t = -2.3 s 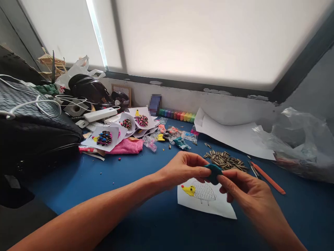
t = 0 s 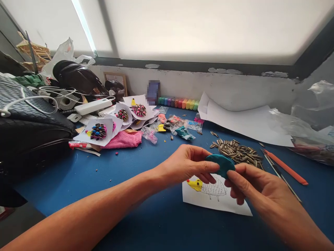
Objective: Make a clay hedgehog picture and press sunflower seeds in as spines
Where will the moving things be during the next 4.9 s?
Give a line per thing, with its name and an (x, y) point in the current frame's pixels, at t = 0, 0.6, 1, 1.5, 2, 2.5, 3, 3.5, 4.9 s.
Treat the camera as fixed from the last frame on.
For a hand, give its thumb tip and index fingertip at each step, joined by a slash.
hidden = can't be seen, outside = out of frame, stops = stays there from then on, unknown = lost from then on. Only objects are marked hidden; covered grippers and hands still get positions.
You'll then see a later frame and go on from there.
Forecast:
large flattened teal clay piece: (221, 165) (221, 168) (223, 173) (219, 177) (217, 181) (221, 185) (222, 179) (226, 175) (210, 183)
left hand: (231, 170)/(222, 167) (230, 166)/(216, 170) (237, 184)/(222, 172) (224, 165)/(218, 177) (222, 168)/(214, 178) (224, 191)/(221, 185) (227, 186)/(218, 174) (203, 177)/(204, 163) (200, 207)/(206, 171)
right hand: (226, 170)/(226, 183) (229, 170)/(225, 173) (230, 168)/(227, 174) (223, 173)/(220, 172) (221, 177)/(217, 172) (223, 177)/(219, 174) (220, 176)/(219, 176) (225, 168)/(226, 169) (213, 176)/(208, 173)

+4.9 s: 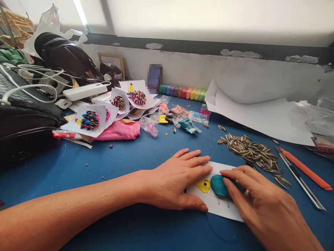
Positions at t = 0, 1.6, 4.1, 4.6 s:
left hand: (208, 215)/(215, 171) (208, 211)/(221, 179) (209, 211)/(221, 178) (210, 213)/(221, 175)

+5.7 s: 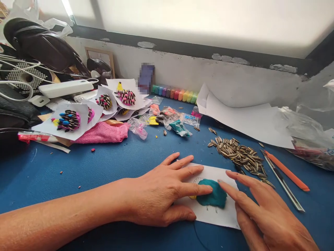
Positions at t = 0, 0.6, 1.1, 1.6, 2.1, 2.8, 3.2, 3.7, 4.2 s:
large flattened teal clay piece: (211, 194) (210, 192) (210, 192) (210, 196) (214, 195) (213, 194) (213, 197) (216, 199) (222, 205)
left hand: (197, 222)/(214, 191) (196, 224)/(205, 177) (196, 223)/(206, 177) (197, 225)/(211, 174) (195, 225)/(203, 175) (195, 225)/(207, 183) (195, 225)/(211, 184) (199, 227)/(218, 198) outside/(228, 206)
right hand: (239, 205)/(221, 184) (217, 215)/(207, 192) (213, 212)/(204, 187) (221, 200)/(210, 184) (219, 217)/(203, 197) (215, 214)/(204, 192) (230, 199)/(219, 182) (227, 197)/(217, 185) (229, 203)/(217, 190)

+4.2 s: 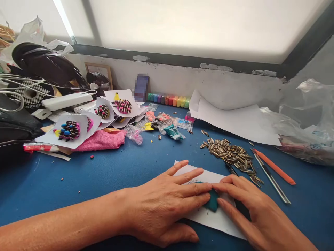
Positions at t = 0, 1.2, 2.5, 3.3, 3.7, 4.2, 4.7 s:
small teal clay scrap: hidden hidden (222, 200) (223, 203) (234, 186) (205, 187) (192, 180)
left hand: (201, 244)/(215, 200) (202, 246)/(212, 204) (198, 241)/(213, 207) (193, 221)/(203, 181) (194, 221)/(203, 182) (191, 222)/(199, 174) (191, 223)/(196, 178)
right hand: (217, 198)/(207, 187) (216, 192)/(212, 191) (222, 200)/(224, 207) (223, 203)/(224, 209) (235, 190)/(234, 187) (207, 185)/(210, 187) (196, 179)/(194, 183)

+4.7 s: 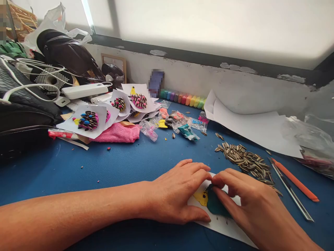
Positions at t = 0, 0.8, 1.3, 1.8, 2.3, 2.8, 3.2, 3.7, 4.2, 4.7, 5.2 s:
small teal clay scrap: (211, 185) (223, 181) (215, 186) (209, 187) hidden hidden hidden hidden hidden hidden hidden
left hand: (210, 229)/(215, 183) (211, 227)/(216, 183) (211, 229)/(218, 182) (211, 228)/(212, 188) (210, 227)/(211, 189) (210, 228)/(213, 181) (211, 227)/(214, 184) (211, 226)/(214, 184) (211, 226)/(218, 189) (210, 226)/(219, 188) (210, 226)/(216, 182)
right hand: (216, 185)/(213, 188) (229, 184)/(226, 182) (222, 187)/(219, 185) (218, 195)/(212, 191) (230, 194)/(209, 181) (233, 198)/(209, 184) (230, 200)/(207, 184) (237, 200)/(214, 185) (241, 203)/(215, 184) (246, 202)/(218, 186) (245, 200)/(216, 185)

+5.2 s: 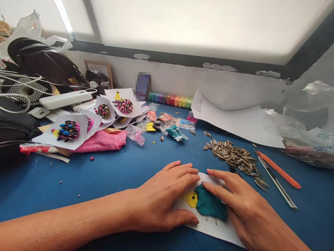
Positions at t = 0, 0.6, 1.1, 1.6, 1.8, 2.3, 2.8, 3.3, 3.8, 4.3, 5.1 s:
large flattened teal clay piece: (210, 204) (210, 203) (210, 202) (210, 203) (210, 201) (209, 201) (209, 200) (210, 200) (211, 202) (211, 199) (203, 187)
left hand: (197, 227)/(203, 180) (199, 231)/(202, 188) (199, 229)/(201, 188) (198, 229)/(196, 189) (198, 229)/(196, 191) (198, 224)/(195, 188) (198, 226)/(199, 185) (199, 224)/(203, 184) (197, 223)/(205, 183) (186, 180)/(196, 171) (184, 158)/(186, 156)
right hand: (231, 195)/(203, 184) (229, 197)/(204, 184) (230, 196)/(201, 181) (229, 200)/(199, 185) (233, 194)/(202, 182) (225, 203)/(199, 188) (231, 196)/(208, 183) (231, 194)/(208, 182) (236, 207)/(213, 189) (234, 205)/(210, 187) (243, 199)/(215, 180)

